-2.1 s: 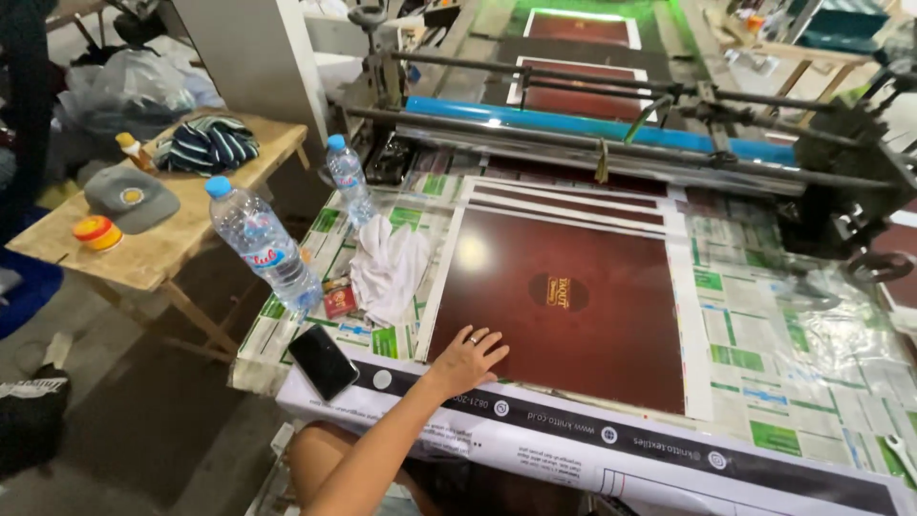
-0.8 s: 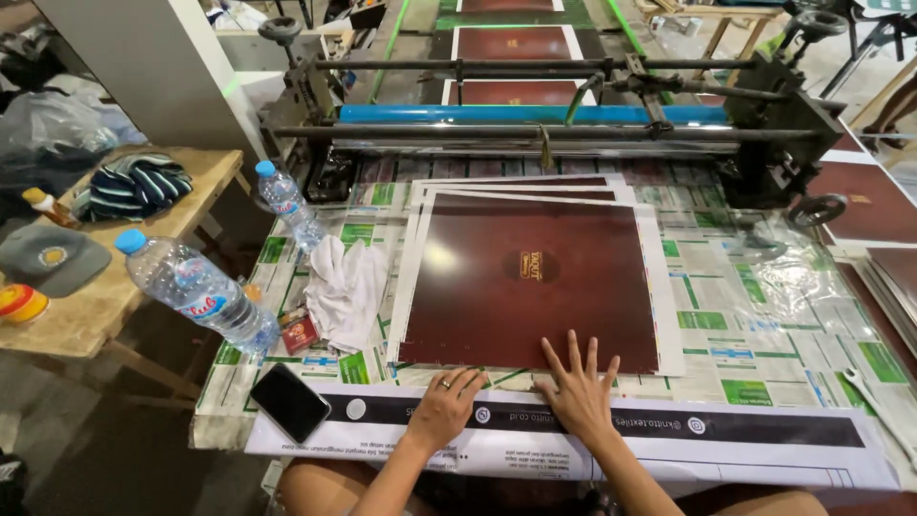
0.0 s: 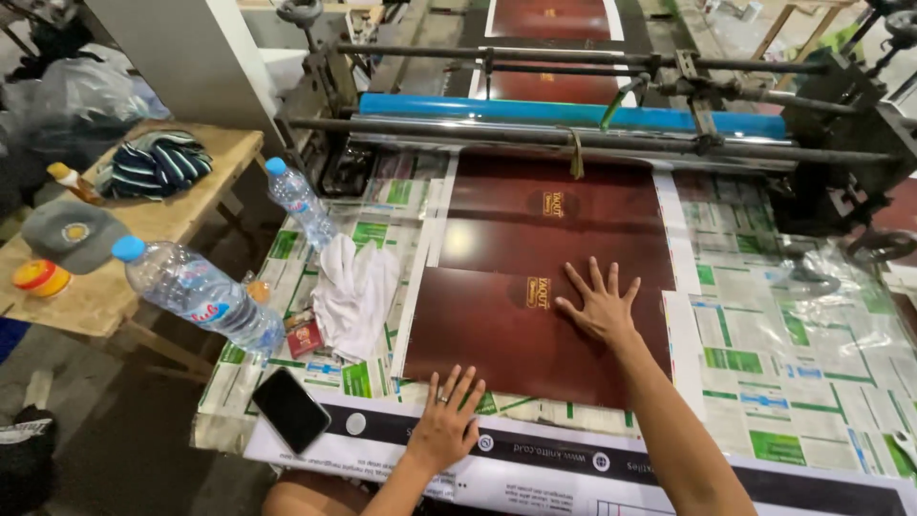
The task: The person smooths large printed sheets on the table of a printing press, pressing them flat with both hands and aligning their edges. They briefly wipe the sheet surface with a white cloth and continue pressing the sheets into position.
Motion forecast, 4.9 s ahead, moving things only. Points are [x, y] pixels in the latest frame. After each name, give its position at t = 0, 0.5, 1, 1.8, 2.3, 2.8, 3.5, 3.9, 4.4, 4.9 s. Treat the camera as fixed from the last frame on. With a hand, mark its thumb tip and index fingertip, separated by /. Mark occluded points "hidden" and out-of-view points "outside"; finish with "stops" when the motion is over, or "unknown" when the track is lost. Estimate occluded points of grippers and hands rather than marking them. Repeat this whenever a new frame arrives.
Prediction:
maroon printed sheet with gold logo: [539, 308] [539, 308] [539, 308] [555, 296] [541, 260] [547, 214] [548, 186] [548, 186] [548, 186] hidden
maroon printed sheet with gold logo: hidden hidden hidden [544, 323] [544, 323] [544, 323] [544, 323] [544, 323] [536, 317] [540, 302]
left hand: [476, 422]/[480, 381] [473, 421]/[476, 381] [480, 435]/[491, 407] [487, 438]/[502, 401] [486, 437]/[488, 389] [487, 439]/[491, 391] [488, 431]/[486, 379] [488, 437]/[488, 389] [491, 438]/[493, 404] [494, 436]/[493, 384]
right hand: [556, 301]/[569, 263] [529, 370]/[536, 316] [566, 395]/[543, 360] [592, 374]/[577, 352] [536, 376]/[554, 333] [534, 316]/[556, 276] [537, 404]/[547, 352] [545, 418]/[551, 361] [559, 393]/[555, 351] [568, 389]/[566, 358]

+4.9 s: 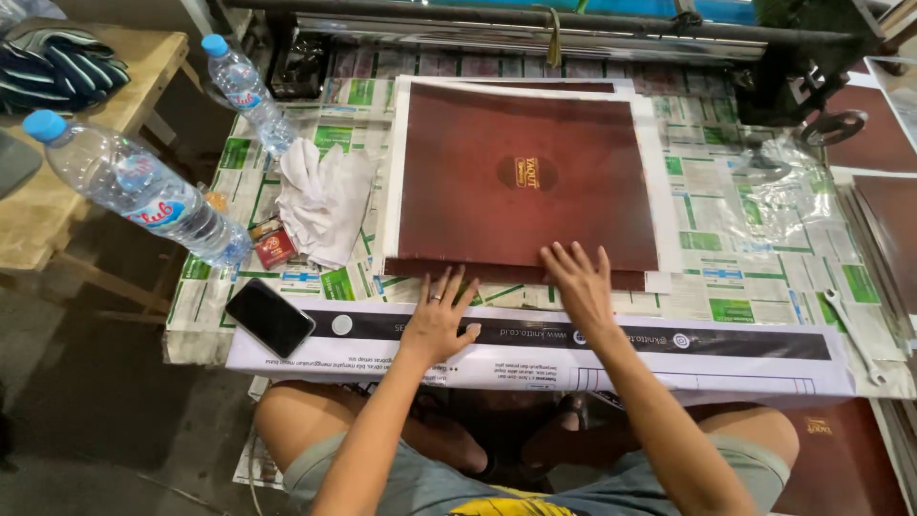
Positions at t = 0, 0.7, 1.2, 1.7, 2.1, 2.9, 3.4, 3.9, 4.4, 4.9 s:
maroon printed sheet with gold logo: [526, 173] [527, 104] [522, 72] [526, 70] [526, 70] hidden hidden hidden hidden hidden
maroon printed sheet with gold logo: [516, 275] [516, 275] [516, 275] [516, 275] [525, 194] [531, 179] [519, 123] [517, 77] stops
maroon printed sheet with gold logo: hidden hidden hidden hidden hidden [511, 262] [511, 262] [511, 262] [511, 262] [542, 184]
left hand: [479, 327]/[475, 279] [480, 328]/[474, 279] [477, 328]/[474, 279] [477, 327]/[484, 294] [474, 335]/[488, 313] [483, 331]/[482, 280] [483, 335]/[479, 282] [480, 334]/[477, 281] [482, 333]/[482, 286] [486, 331]/[485, 282]
right hand: [547, 277]/[544, 248] [519, 215]/[528, 176] [514, 196]/[528, 154] [535, 285]/[527, 247] [547, 288]/[534, 256] [558, 259]/[551, 241] [515, 244]/[527, 203] [513, 188]/[525, 151] [521, 299]/[517, 252] [565, 260]/[552, 238]

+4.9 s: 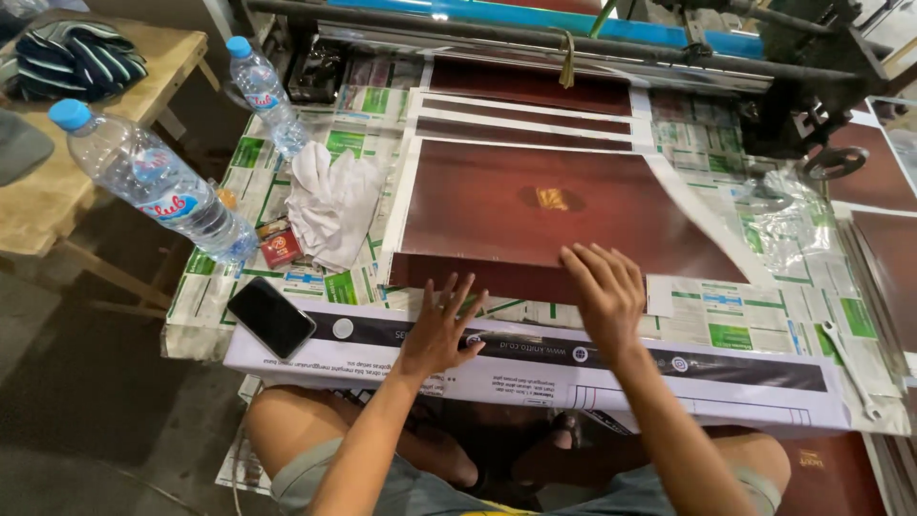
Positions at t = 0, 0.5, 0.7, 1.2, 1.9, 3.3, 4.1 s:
maroon printed sheet with gold logo: [550, 199] [538, 179] [544, 151] [537, 117] [539, 101] hidden hidden
maroon printed sheet with gold logo: [516, 280] [516, 280] [516, 280] [516, 280] [516, 280] [533, 150] [535, 101]
right hand: [567, 277]/[556, 254] [519, 297]/[532, 256] [519, 264]/[534, 224] [515, 220]/[528, 182] [517, 309]/[521, 256] [517, 261]/[532, 221] [516, 201]/[535, 164]

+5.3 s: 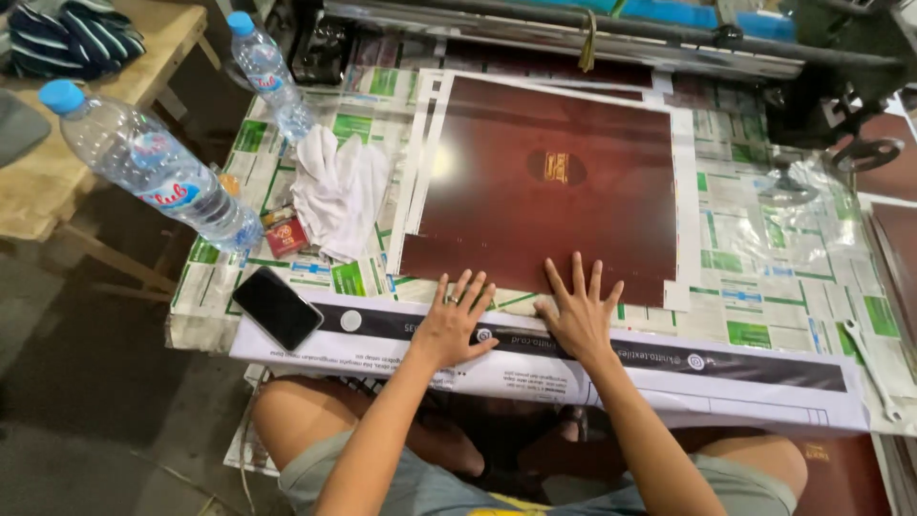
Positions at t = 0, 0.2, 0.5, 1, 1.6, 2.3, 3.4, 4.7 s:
maroon printed sheet with gold logo: [555, 168] [552, 152] [551, 128] [545, 92] [549, 64] [549, 64] hidden hidden
maroon printed sheet with gold logo: [527, 272] [527, 272] [527, 272] [527, 272] [527, 272] [549, 176] [551, 86] [552, 52]
maroon printed sheet with gold logo: hidden hidden hidden hidden hidden [524, 279] [524, 279] [553, 169]
right hand: [536, 301]/[549, 260] [536, 280]/[558, 236] [536, 248]/[555, 205] [535, 205]/[552, 163] [525, 298]/[528, 241] [532, 302]/[539, 261] [531, 198]/[546, 158] [534, 293]/[546, 253]

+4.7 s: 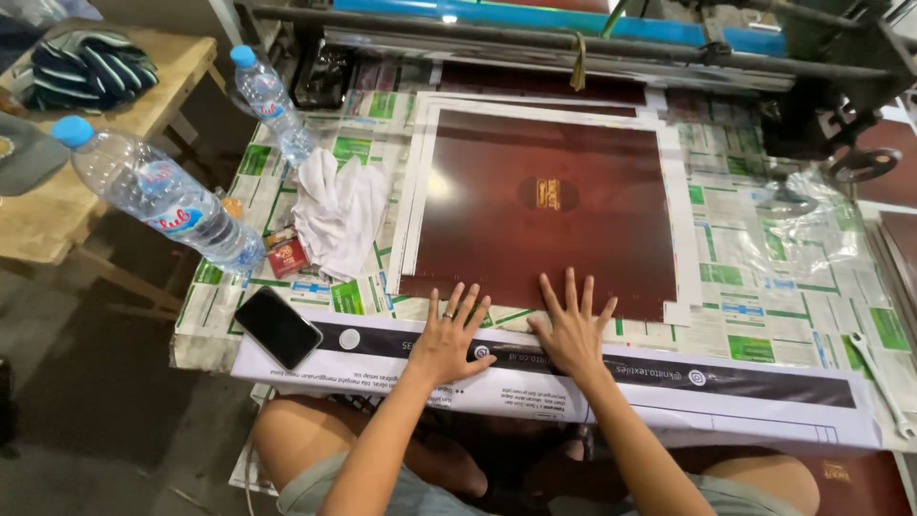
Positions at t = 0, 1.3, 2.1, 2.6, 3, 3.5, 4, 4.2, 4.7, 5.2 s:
maroon printed sheet with gold logo: [547, 193] [548, 106] [549, 96] hidden hidden hidden hidden hidden hidden hidden
maroon printed sheet with gold logo: [527, 295] [527, 295] [543, 212] [541, 165] [544, 138] [546, 111] [550, 96] [550, 96] [550, 96] hidden
maroon printed sheet with gold logo: hidden hidden [540, 216] [540, 216] [540, 216] [540, 216] [540, 216] [547, 214] [560, 192] [555, 153]
left hand: [493, 361]/[483, 299] [492, 362]/[485, 299] [492, 361]/[489, 303] [493, 361]/[487, 301] [493, 363]/[486, 302] [493, 363]/[487, 301] [493, 363]/[490, 305] [492, 367]/[497, 324] [494, 358]/[491, 301] [494, 359]/[490, 302]
right hand: [533, 315]/[544, 275] [523, 237]/[542, 192] [555, 286]/[549, 262] [526, 287]/[544, 244] [531, 254]/[549, 211] [529, 222]/[548, 182] [530, 319]/[537, 253] [539, 308]/[541, 266] [538, 306]/[542, 271] [521, 273]/[537, 228]

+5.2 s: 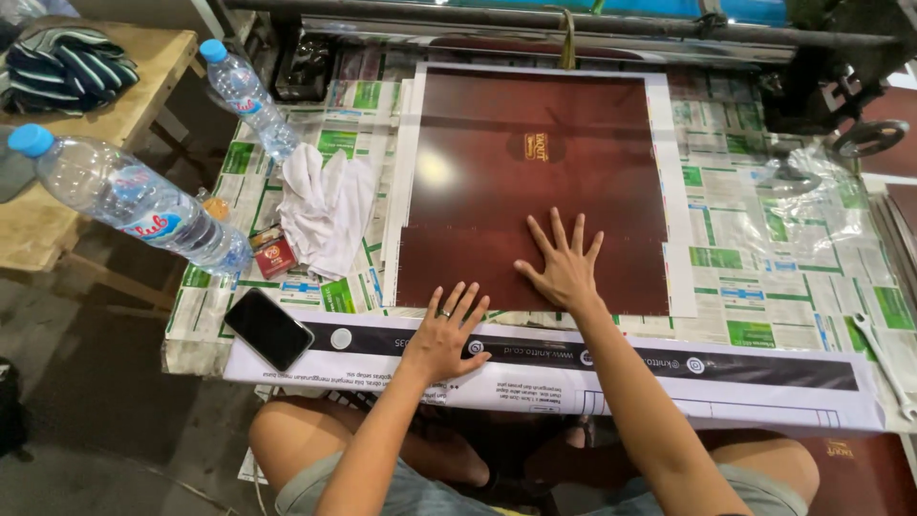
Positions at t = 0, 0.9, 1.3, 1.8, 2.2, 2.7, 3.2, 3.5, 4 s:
maroon printed sheet with gold logo: [536, 148] [523, 96] [509, 96] [509, 96] [509, 96] [509, 96] hidden hidden hidden
maroon printed sheet with gold logo: [527, 269] [527, 269] [527, 269] [527, 269] [527, 269] [522, 205] [519, 165] [518, 129] [529, 95]
right hand: [516, 265]/[531, 218] [517, 225]/[534, 180] [533, 259]/[552, 214] [525, 308]/[538, 250] [545, 312]/[545, 263] [574, 264]/[563, 244] [529, 287]/[542, 246] [536, 249]/[549, 206] [543, 209]/[555, 170]

